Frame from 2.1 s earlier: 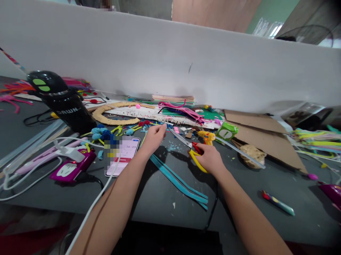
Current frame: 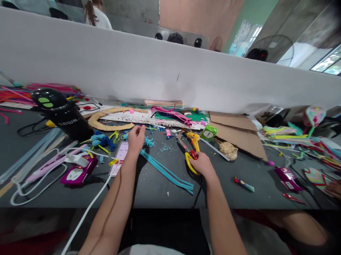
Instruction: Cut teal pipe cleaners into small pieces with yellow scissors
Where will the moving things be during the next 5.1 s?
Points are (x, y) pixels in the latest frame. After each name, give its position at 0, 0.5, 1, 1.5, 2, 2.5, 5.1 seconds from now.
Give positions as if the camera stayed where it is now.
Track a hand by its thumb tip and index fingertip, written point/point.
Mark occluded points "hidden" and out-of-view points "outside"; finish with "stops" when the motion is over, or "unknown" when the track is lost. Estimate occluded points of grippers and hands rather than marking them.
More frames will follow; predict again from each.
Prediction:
yellow and red handled scissors: (188, 154) (185, 159) (183, 164) stops
bundle of teal pipe cleaners: (166, 173) (166, 173) (166, 173) (166, 173) (159, 169) (158, 174) (162, 160)
left hand: (145, 126)/(145, 132) (166, 137)/(166, 139) (173, 138)/(185, 139) (159, 146)/(164, 144) (142, 180)/(140, 171) (148, 175)/(146, 169) unknown
right hand: (188, 158)/(192, 160) (189, 165)/(187, 160) (181, 154)/(184, 154) (173, 146)/(176, 152) (165, 176)/(169, 174) (159, 179)/(159, 178) unknown

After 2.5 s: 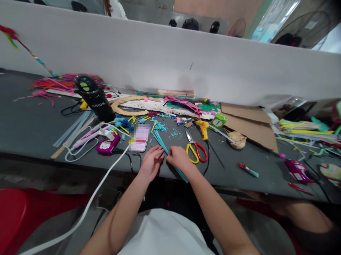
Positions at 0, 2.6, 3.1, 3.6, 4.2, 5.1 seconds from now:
bundle of teal pipe cleaners: (168, 154) (172, 145) (172, 145) (173, 147) (177, 135) (178, 166)

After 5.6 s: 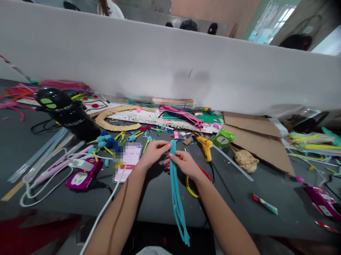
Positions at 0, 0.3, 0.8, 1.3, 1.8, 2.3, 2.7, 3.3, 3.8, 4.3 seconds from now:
right hand: (170, 155)/(167, 158) (169, 155)/(167, 159) (170, 154)/(168, 160) (173, 151)/(173, 148) (174, 151)/(173, 147) (175, 150)/(173, 149) (176, 150)/(175, 146) (175, 151)/(171, 148) (178, 147)/(174, 143) (181, 143)/(179, 149)

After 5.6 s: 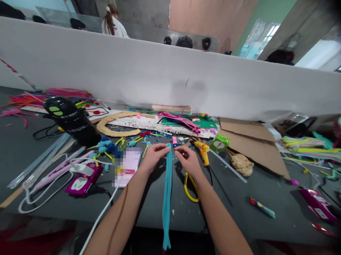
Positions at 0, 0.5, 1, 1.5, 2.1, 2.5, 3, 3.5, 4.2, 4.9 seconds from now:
bundle of teal pipe cleaners: (167, 196) (168, 196) (168, 198) (167, 204) (163, 208) (162, 210) (160, 198) (150, 192) (146, 186) (145, 185)
left hand: (172, 149)/(170, 148) (171, 149)/(169, 147) (171, 150)/(171, 147) (177, 158)/(178, 156) (178, 164)/(179, 161) (179, 168)/(179, 163) (184, 158)/(184, 164) (179, 162)/(176, 170) (171, 160)/(168, 166) (169, 156)/(167, 163)
right hand: (176, 151)/(175, 153) (173, 152)/(173, 157) (177, 152)/(174, 149) (174, 154)/(174, 155) (174, 156)/(181, 163) (175, 159)/(182, 166) (182, 148)/(187, 157) (184, 149)/(187, 158) (193, 185)/(201, 183) (196, 183)/(199, 179)

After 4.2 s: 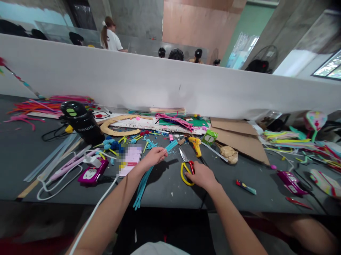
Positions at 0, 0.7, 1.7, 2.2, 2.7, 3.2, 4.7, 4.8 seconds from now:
yellow and red handled scissors: (186, 162) (186, 161) (183, 152) (185, 150) stops
bundle of teal pipe cleaners: (149, 172) (147, 171) (148, 162) (147, 156) (147, 157) (146, 157) (145, 155) (145, 153)
left hand: (169, 150)/(166, 157) (166, 147)/(165, 153) (158, 140)/(158, 146) (159, 138)/(159, 143) (159, 139)/(159, 144) (158, 139)/(157, 144) (156, 137)/(156, 142) (153, 135)/(153, 140)
right hand: (188, 172)/(194, 171) (191, 171)/(193, 168) (181, 160)/(186, 158) (183, 156)/(185, 157) stops

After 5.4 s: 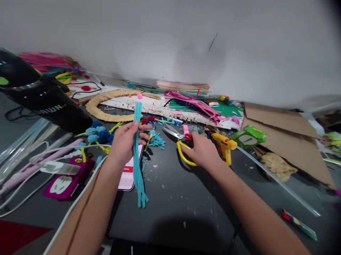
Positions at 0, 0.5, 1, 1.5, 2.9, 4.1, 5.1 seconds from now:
yellow and red handled scissors: (183, 140) (177, 136) (182, 146) (192, 156) (201, 162) (199, 169) hidden
bundle of teal pipe cleaners: (136, 154) (135, 156) (135, 157) (140, 169) (153, 181) (151, 189) (152, 187)
left hand: (142, 122)/(143, 128) (140, 122)/(143, 128) (142, 123)/(146, 128) (159, 131)/(158, 140) (182, 149)/(176, 157) (180, 164)/(176, 164) (177, 160)/(174, 161)
right hand: (183, 146)/(191, 143) (179, 142)/(185, 136) (184, 151)/(191, 149) (191, 165)/(200, 162) (198, 168)/(206, 179) (201, 181)/(207, 188) unknown

